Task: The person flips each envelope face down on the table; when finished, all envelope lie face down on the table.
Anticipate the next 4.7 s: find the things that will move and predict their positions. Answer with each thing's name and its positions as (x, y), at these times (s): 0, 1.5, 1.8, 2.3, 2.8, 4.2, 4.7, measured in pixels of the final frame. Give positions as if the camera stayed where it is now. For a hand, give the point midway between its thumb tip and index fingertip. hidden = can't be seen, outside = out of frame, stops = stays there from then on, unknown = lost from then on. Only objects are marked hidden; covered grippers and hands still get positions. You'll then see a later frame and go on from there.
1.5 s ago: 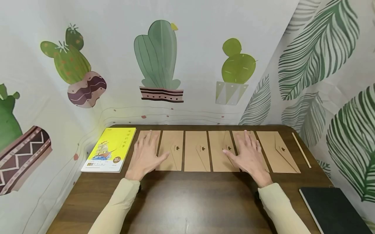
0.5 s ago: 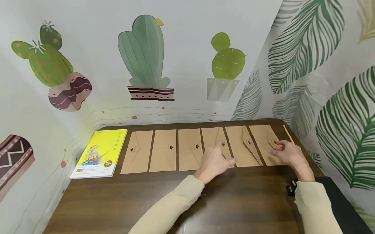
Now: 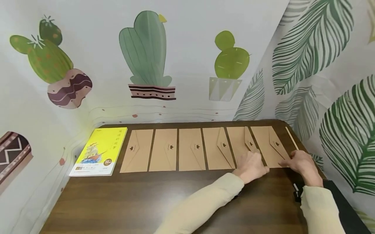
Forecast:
brown kraft envelope: (270, 146) (270, 145) (269, 144) (272, 143) (277, 141) (272, 137) (272, 141)
left hand: (264, 165) (272, 166) (272, 166) (271, 167) (276, 167) (282, 160) (273, 162)
right hand: (289, 161) (289, 164) (290, 165) (291, 161) (296, 156) (282, 161) (286, 164)

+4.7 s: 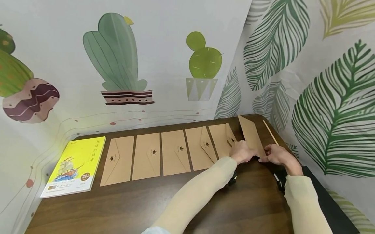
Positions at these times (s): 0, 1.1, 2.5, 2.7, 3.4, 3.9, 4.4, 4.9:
right hand: (265, 156) (269, 157) (242, 157) (242, 157) (242, 158) (242, 157) (248, 155) (249, 152)

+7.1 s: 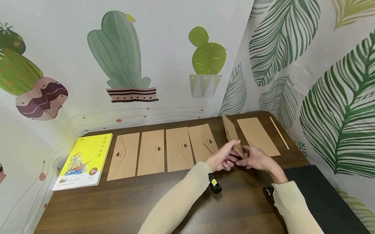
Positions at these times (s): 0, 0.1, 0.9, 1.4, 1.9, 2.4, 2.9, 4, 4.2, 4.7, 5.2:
brown kraft envelope: (203, 144) (203, 144) (203, 144) (203, 144) (203, 144) (203, 144) (204, 145) (206, 143) (207, 142) (208, 141) (209, 137)
left hand: (244, 150) (243, 151) (230, 154) (230, 157) (229, 155) (216, 154) (200, 159) (200, 157) (200, 156) (204, 156) (209, 154)
right hand: (239, 158) (241, 156) (247, 154) (248, 155) (248, 155) (233, 155) (219, 159) (226, 156) (221, 153) (218, 156) (218, 155)

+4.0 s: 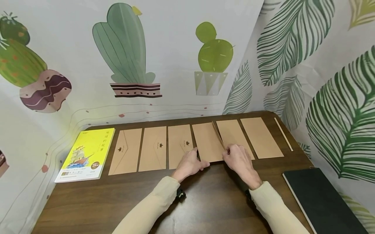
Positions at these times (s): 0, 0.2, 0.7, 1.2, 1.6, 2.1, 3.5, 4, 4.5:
left hand: (203, 155) (202, 155) (206, 155) (212, 153) (217, 153) (205, 154) (201, 163) (200, 164) (179, 154)
right hand: (229, 155) (224, 152) (221, 155) (221, 154) (214, 151) (213, 155) (219, 155) (220, 154) (204, 156)

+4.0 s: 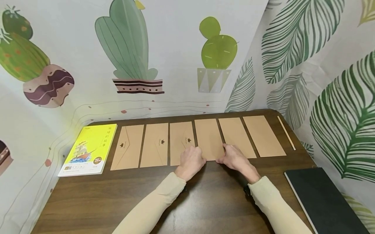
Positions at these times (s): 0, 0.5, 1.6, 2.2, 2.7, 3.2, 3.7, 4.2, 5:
left hand: (202, 161) (181, 151) (174, 161) (173, 158) (175, 155) (175, 155) (175, 152) (182, 150) (180, 145)
right hand: (221, 152) (206, 153) (195, 162) (195, 159) (198, 156) (192, 154) (193, 154) (190, 150) (185, 153)

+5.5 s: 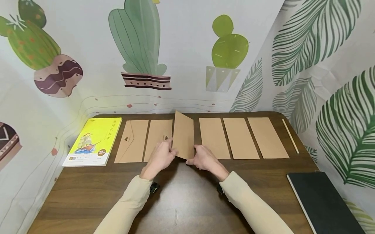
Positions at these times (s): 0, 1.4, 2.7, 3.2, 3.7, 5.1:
left hand: (176, 144) (179, 157) (150, 151) (148, 153) stops
right hand: (191, 154) (195, 158) (171, 156) (167, 158) (166, 156) (166, 146)

